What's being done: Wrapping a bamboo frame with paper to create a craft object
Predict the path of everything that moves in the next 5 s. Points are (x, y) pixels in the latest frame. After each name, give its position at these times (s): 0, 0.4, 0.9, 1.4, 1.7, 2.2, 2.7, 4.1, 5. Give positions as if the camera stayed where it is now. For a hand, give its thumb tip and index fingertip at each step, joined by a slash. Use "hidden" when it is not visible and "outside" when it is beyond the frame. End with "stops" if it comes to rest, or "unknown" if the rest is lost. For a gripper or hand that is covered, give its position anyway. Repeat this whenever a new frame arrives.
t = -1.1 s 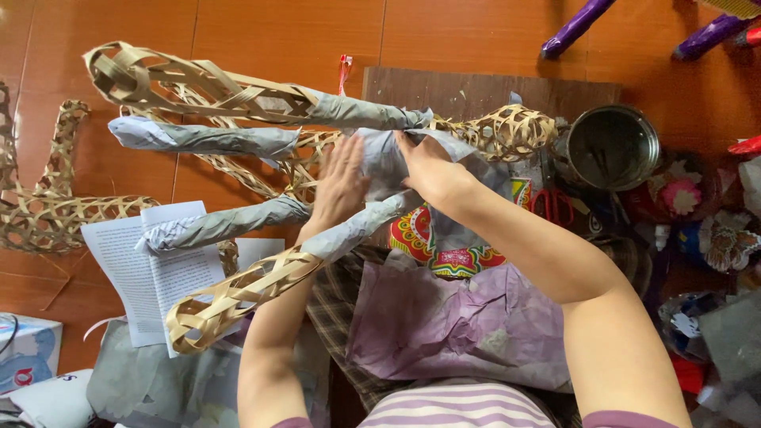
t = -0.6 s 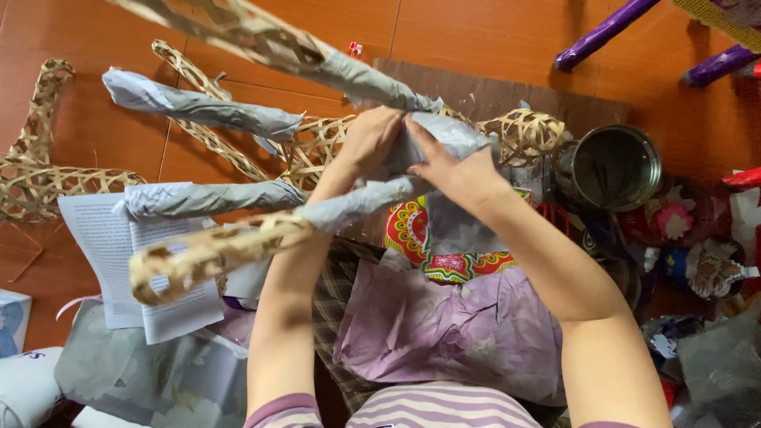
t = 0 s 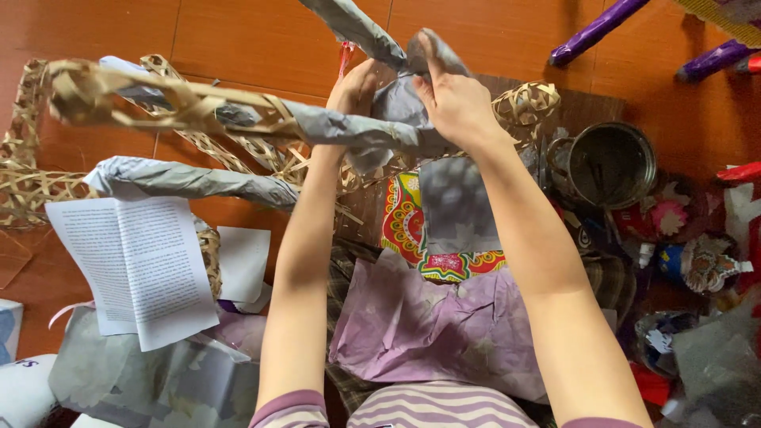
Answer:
woven bamboo animal frame with paper-wrapped legs: (345, 137) (338, 135) (337, 139) (342, 136) (337, 132) (356, 194) (373, 190) (376, 193) (357, 199)
grey paper sheet: (407, 101) (404, 89) (392, 93) (395, 93) (393, 90) (424, 186) (437, 186) (444, 193) (398, 177)
left hand: (374, 83)/(374, 70) (397, 145)/(394, 125) (416, 159)/(401, 132) (409, 163)/(379, 139) (417, 187)/(392, 157) (426, 169)/(426, 118) (428, 177)/(446, 153) (433, 172)/(438, 153) (346, 139)/(382, 101)
right hand: (417, 81)/(428, 31) (409, 67)/(417, 23) (405, 65)/(413, 25) (404, 66)/(411, 28) (406, 65)/(414, 27) (441, 172)/(445, 129) (432, 206)/(435, 166) (494, 118)/(466, 102) (445, 207)/(462, 186)

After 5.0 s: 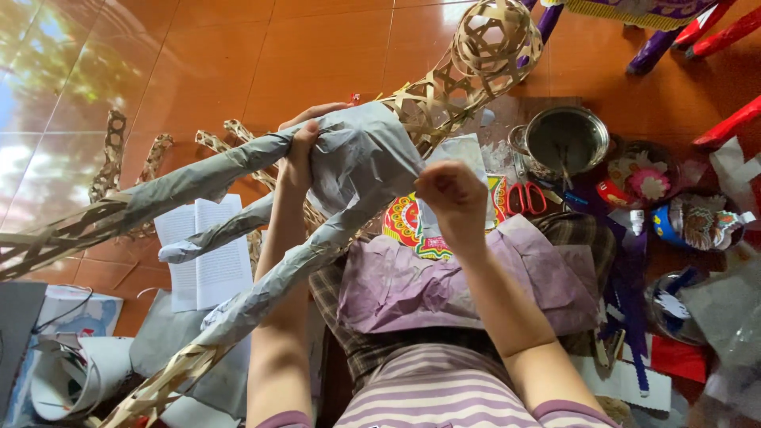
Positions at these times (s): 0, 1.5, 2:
woven bamboo animal frame with paper-wrapped legs: (333, 172) (313, 180) (304, 202)
grey paper sheet: (363, 155) (336, 162) (344, 177)
left hand: (316, 122)/(348, 103) (288, 136)/(321, 112) (301, 153)/(331, 137)
right hand: (412, 186)/(423, 168) (389, 187)/(386, 178) (399, 188)/(395, 185)

